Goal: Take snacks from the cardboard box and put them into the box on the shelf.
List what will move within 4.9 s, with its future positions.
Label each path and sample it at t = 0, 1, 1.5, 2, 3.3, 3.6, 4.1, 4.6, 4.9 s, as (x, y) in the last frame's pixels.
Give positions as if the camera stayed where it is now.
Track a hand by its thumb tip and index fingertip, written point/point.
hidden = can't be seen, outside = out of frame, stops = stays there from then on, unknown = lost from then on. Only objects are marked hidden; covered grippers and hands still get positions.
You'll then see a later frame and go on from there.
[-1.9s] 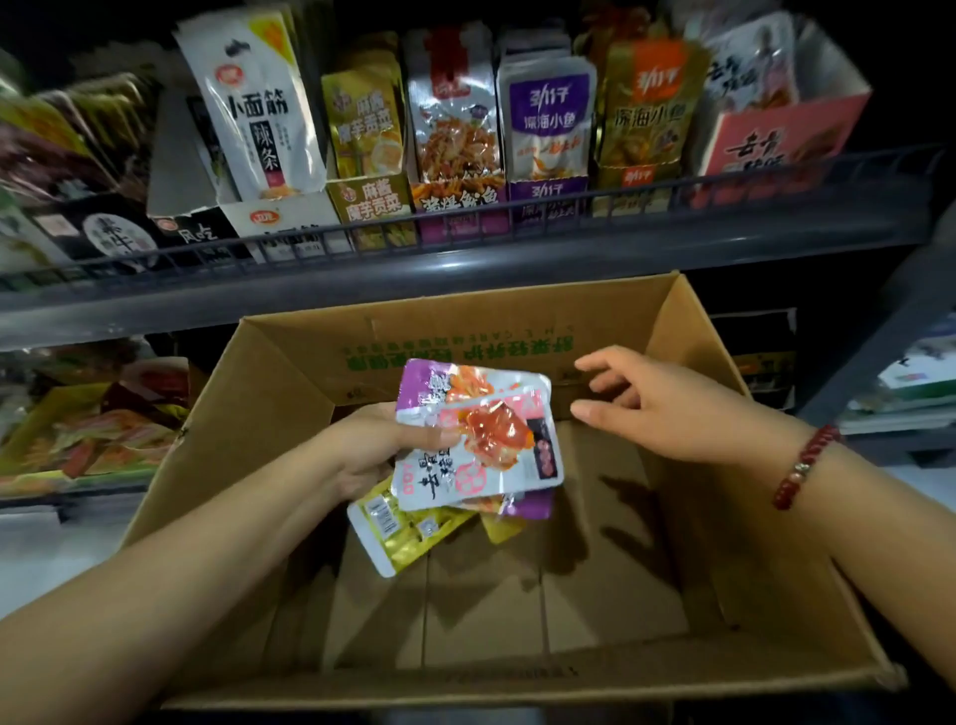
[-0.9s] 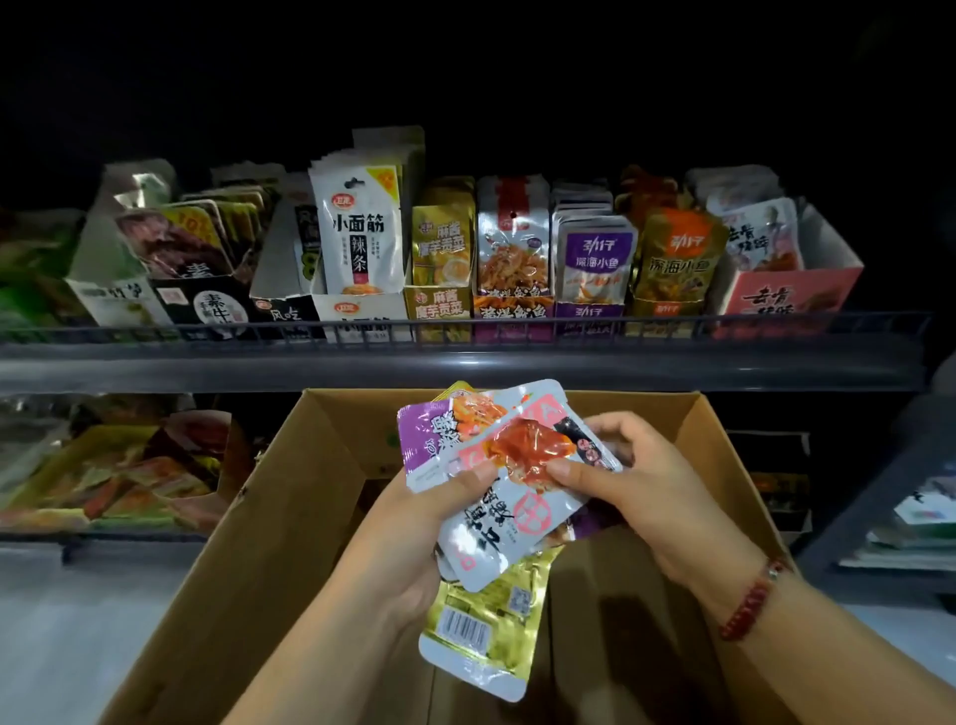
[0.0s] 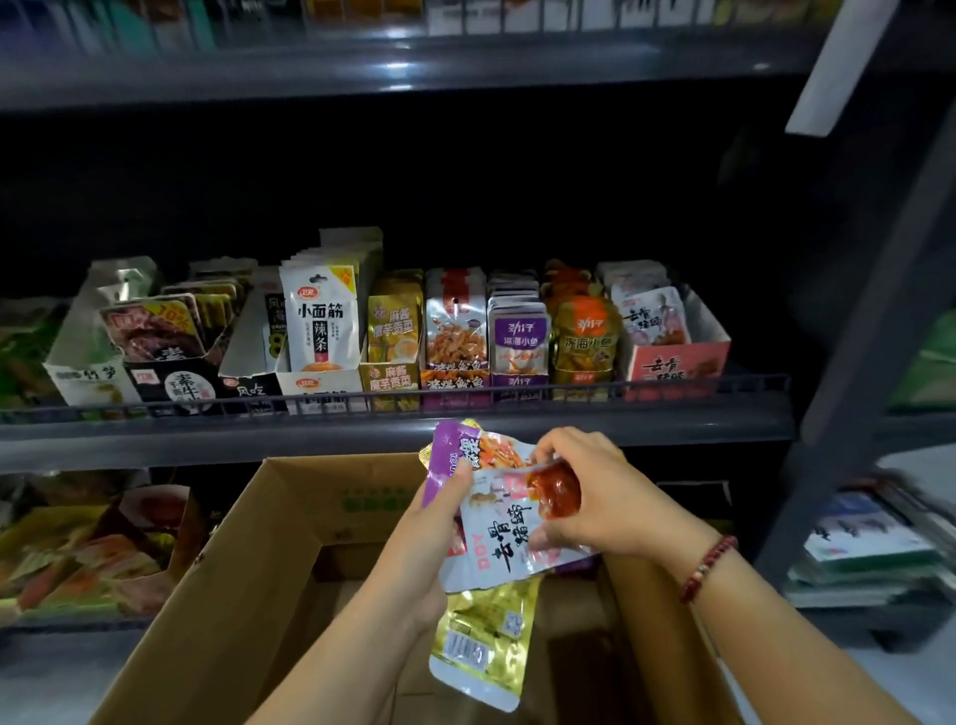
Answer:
white and pink snack packet: (523, 520) (638, 330) (666, 308) (657, 321) stops
purple and white squid snack packet: (478, 453) (520, 383) (534, 377) (537, 380) (475, 434) (452, 459) (501, 434) (468, 476) (478, 469)
purple and white squid snack packet: (496, 520) (557, 436) (567, 431) (570, 434) (502, 502) (469, 540) (441, 516) (400, 507) (409, 496)
gold snack packet with barcode: (487, 634) (553, 494) (561, 489) (563, 493) (473, 585) (426, 616) (474, 618) (473, 589) (448, 599)
yellow and green snack packet: (445, 442) (459, 373) (475, 365) (477, 369) (412, 410) (387, 434) (364, 481) (343, 475) (344, 467)
left hand: (477, 462)/(492, 473) (518, 395)/(491, 383) (530, 387)/(503, 375) (531, 394)/(509, 381) (468, 447)/(448, 436) (450, 488)/(449, 471) (419, 509)/(423, 486) (407, 488)/(417, 475) (408, 485)/(441, 483)
right hand: (518, 544)/(531, 466) (634, 328)/(630, 317) (662, 317)/(660, 297) (658, 331)/(664, 313) (510, 415)/(518, 371) (458, 493)/(475, 436) (501, 414)/(523, 430) (468, 463)/(491, 461) (479, 452)/(502, 446)

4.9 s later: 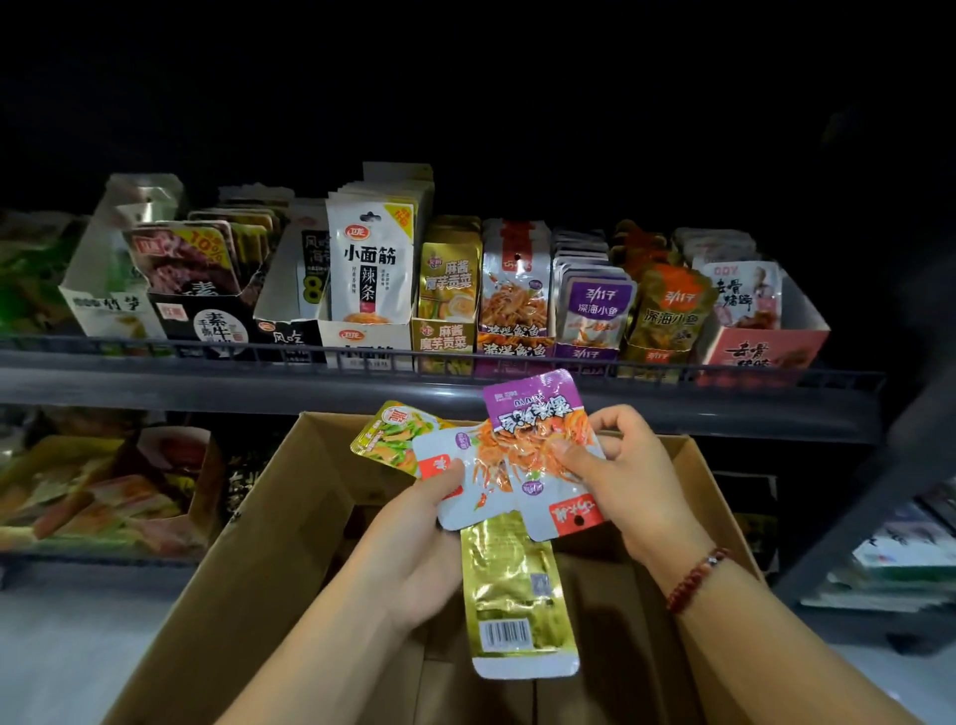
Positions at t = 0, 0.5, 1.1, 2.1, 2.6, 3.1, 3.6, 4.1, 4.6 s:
purple and white squid snack packet: (548, 453) (586, 459) (546, 448) (595, 442) (576, 428) (534, 429) (514, 425) (500, 446) (595, 455)
purple and white squid snack packet: (472, 475) (538, 503) (529, 464) (522, 448) (493, 457) (490, 471) (496, 477) (486, 458) (578, 469)
gold snack packet with barcode: (515, 593) (483, 565) (507, 561) (489, 568) (488, 565) (490, 557) (483, 535) (476, 556) (505, 538)
yellow and green snack packet: (400, 438) (415, 433) (399, 415) (415, 418) (388, 412) (373, 413) (356, 418) (364, 410) (436, 391)
left hand: (474, 464)/(506, 464) (482, 485)/(486, 453) (490, 475)/(488, 433) (490, 477)/(495, 442) (476, 467)/(470, 432) (471, 464)/(461, 425) (458, 450)/(445, 419) (461, 458)/(448, 424) (504, 436)/(509, 421)
right hand: (552, 434)/(576, 429) (575, 445)/(591, 427) (545, 435)/(553, 448) (594, 423)/(618, 416) (588, 421)/(599, 430) (518, 449)/(527, 445) (570, 437)/(584, 444) (524, 457)/(563, 419) (552, 445)/(562, 426)

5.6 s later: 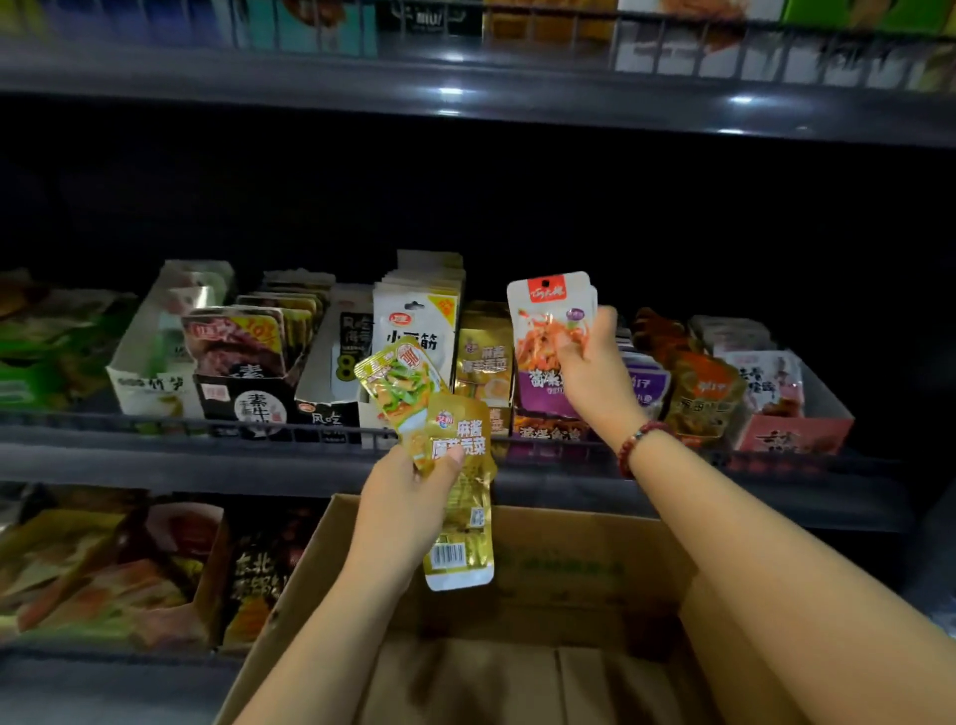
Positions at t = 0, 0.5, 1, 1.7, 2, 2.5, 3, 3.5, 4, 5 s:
purple and white squid snack packet: (553, 344) (502, 358) (514, 357) (515, 385) stops
purple and white squid snack packet: (562, 350) (550, 363) (557, 361) (550, 383) hidden hidden hidden hidden hidden hidden
gold snack packet with barcode: (460, 516) (458, 513) (460, 515) (464, 517) (464, 515) (481, 512) (558, 470) (470, 471) (471, 454) (473, 404)
yellow and green snack packet: (405, 389) (390, 397) (390, 400) (398, 401) (401, 400) (431, 399) (448, 466) (470, 447) (495, 440) (430, 439)
left hand: (459, 438)/(464, 445) (446, 438)/(455, 436) (449, 438)/(458, 438) (455, 441)/(463, 438) (463, 439)/(465, 436) (478, 432)/(478, 419) (440, 450)/(460, 442) (457, 427)/(491, 440) (474, 435)/(476, 408) (414, 438)/(404, 431)
right hand: (560, 328)/(576, 310) (545, 338)/(555, 297) (546, 335)/(564, 325) (561, 362)/(561, 331) (540, 356)/(536, 345) (498, 423)/(508, 430) (586, 387)/(578, 398) (495, 505)/(478, 477) (498, 471)/(498, 445) (476, 415)/(482, 391)

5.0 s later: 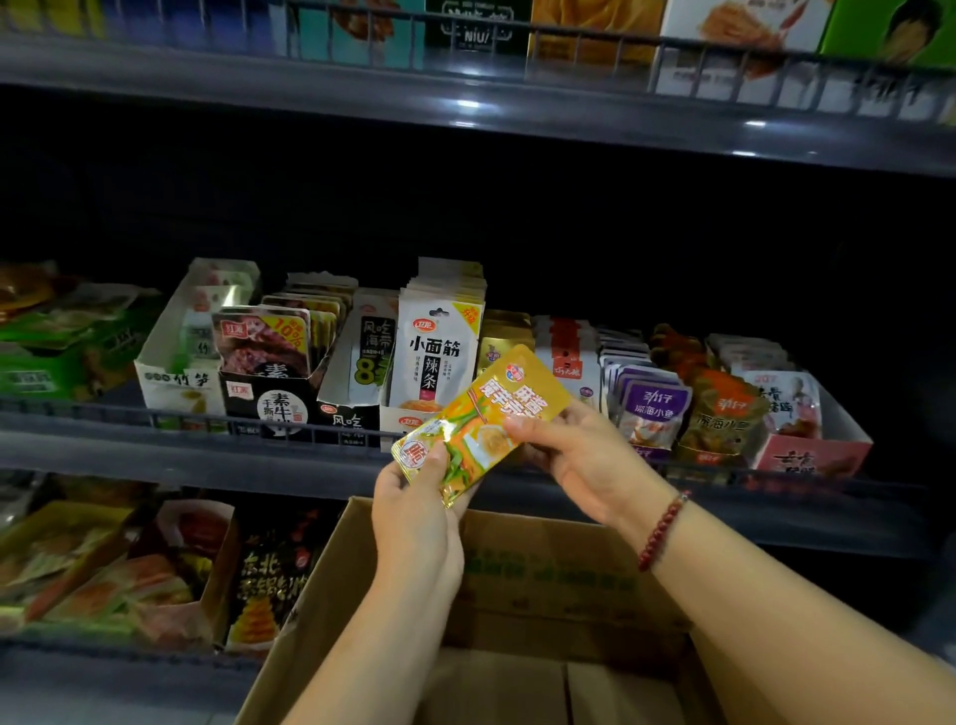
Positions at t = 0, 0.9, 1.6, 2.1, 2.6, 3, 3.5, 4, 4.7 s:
white and pink snack packet: (786, 407) (786, 407) (786, 407) (786, 407) (786, 407) (796, 403) (807, 404) (815, 403) (795, 397)
gold snack packet with barcode: (500, 413) (515, 350) (504, 374) stops
yellow and green snack packet: (456, 445) (507, 377) (503, 384) hidden hidden hidden hidden hidden hidden
left hand: (439, 443)/(428, 436) (483, 461)/(487, 407) (489, 442)/(495, 378) (618, 428)/(626, 386) (795, 376)/(779, 347) (794, 412)/(775, 352) (799, 421)/(793, 358) (787, 409)/(806, 351) (766, 409)/(794, 345)
right hand: (504, 423)/(510, 400) (519, 335)/(528, 314) (514, 381)/(529, 353) (678, 455)/(678, 408) (786, 457)/(786, 419) (823, 457)/(794, 425) (838, 458)/(811, 427) (838, 430)/(853, 391) (777, 422)/(779, 408)

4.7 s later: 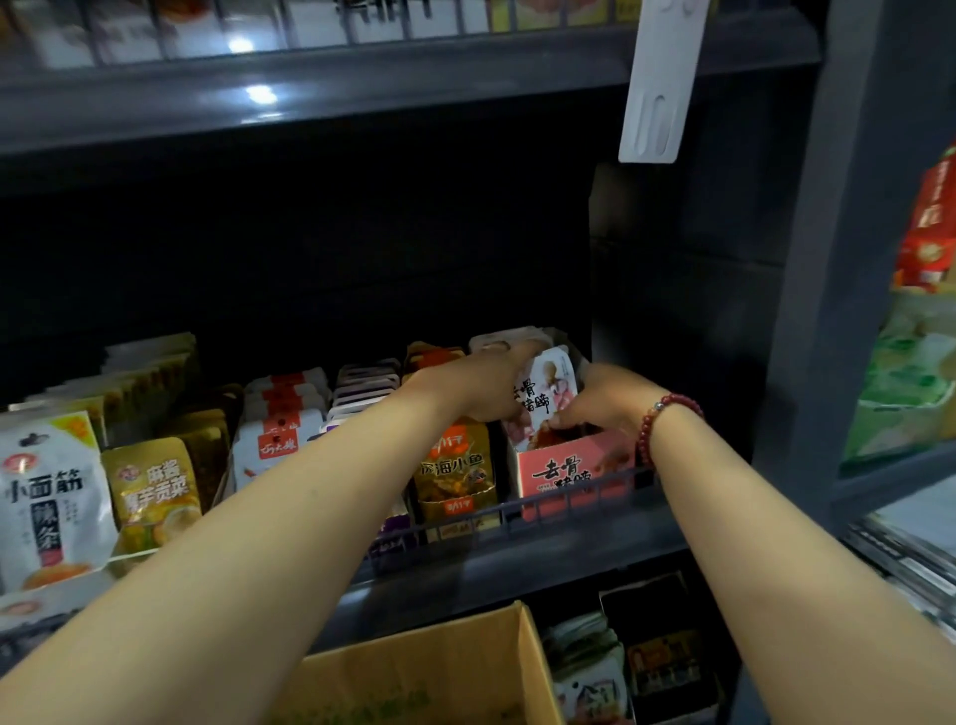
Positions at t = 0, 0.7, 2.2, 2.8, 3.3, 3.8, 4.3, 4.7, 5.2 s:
orange and gold fish snack packet: (454, 465) (454, 465) (461, 445) (456, 430) (452, 429) (456, 433) (462, 432) (452, 443) (450, 444)
left hand: (525, 415)/(541, 329) (510, 359)/(510, 341) (456, 484)/(474, 367) (448, 468)/(440, 366) (439, 467)/(447, 359) (442, 471)/(438, 358) (453, 466)/(458, 367) (400, 481)/(411, 372) (379, 505)/(376, 400)
right hand: (544, 425)/(553, 404) (545, 424)/(539, 377) (487, 524)/(465, 478) (430, 461)/(477, 393) (438, 432)/(462, 373) (435, 408)/(454, 373) (447, 429)/(470, 368) (454, 454)/(470, 373) (401, 542)/(375, 492)

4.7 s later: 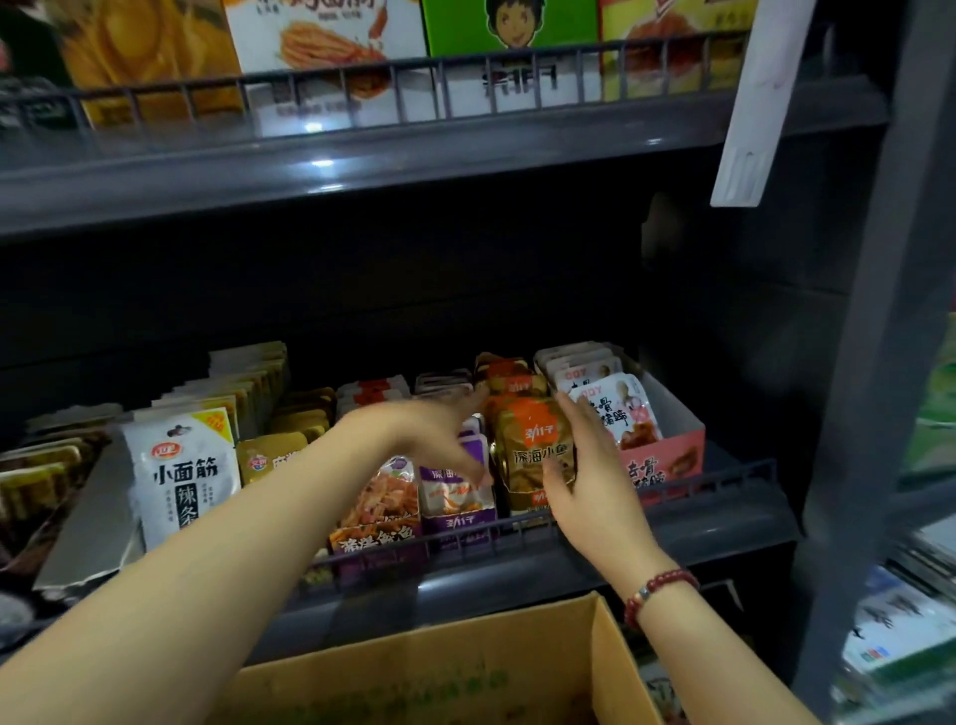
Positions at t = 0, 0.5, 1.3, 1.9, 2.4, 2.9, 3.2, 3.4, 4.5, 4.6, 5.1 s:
left hand: (490, 478)/(491, 380) (468, 499)/(458, 405) (474, 477)/(466, 382) (436, 436)/(436, 379) (440, 413)/(449, 388) (447, 423)/(442, 378) (381, 448)/(377, 406) (389, 475)/(387, 401) (392, 459)/(394, 365) (393, 457)/(392, 361) (280, 510)/(298, 419)
right hand: (541, 454)/(555, 383) (495, 532)/(468, 487) (487, 551)/(462, 488) (454, 545)/(436, 464) (451, 539)/(463, 453) (462, 543)/(471, 456) (399, 566)/(385, 497) (376, 558)/(373, 486) (383, 566)/(371, 493) (383, 565)/(373, 491) (317, 565)/(297, 491)

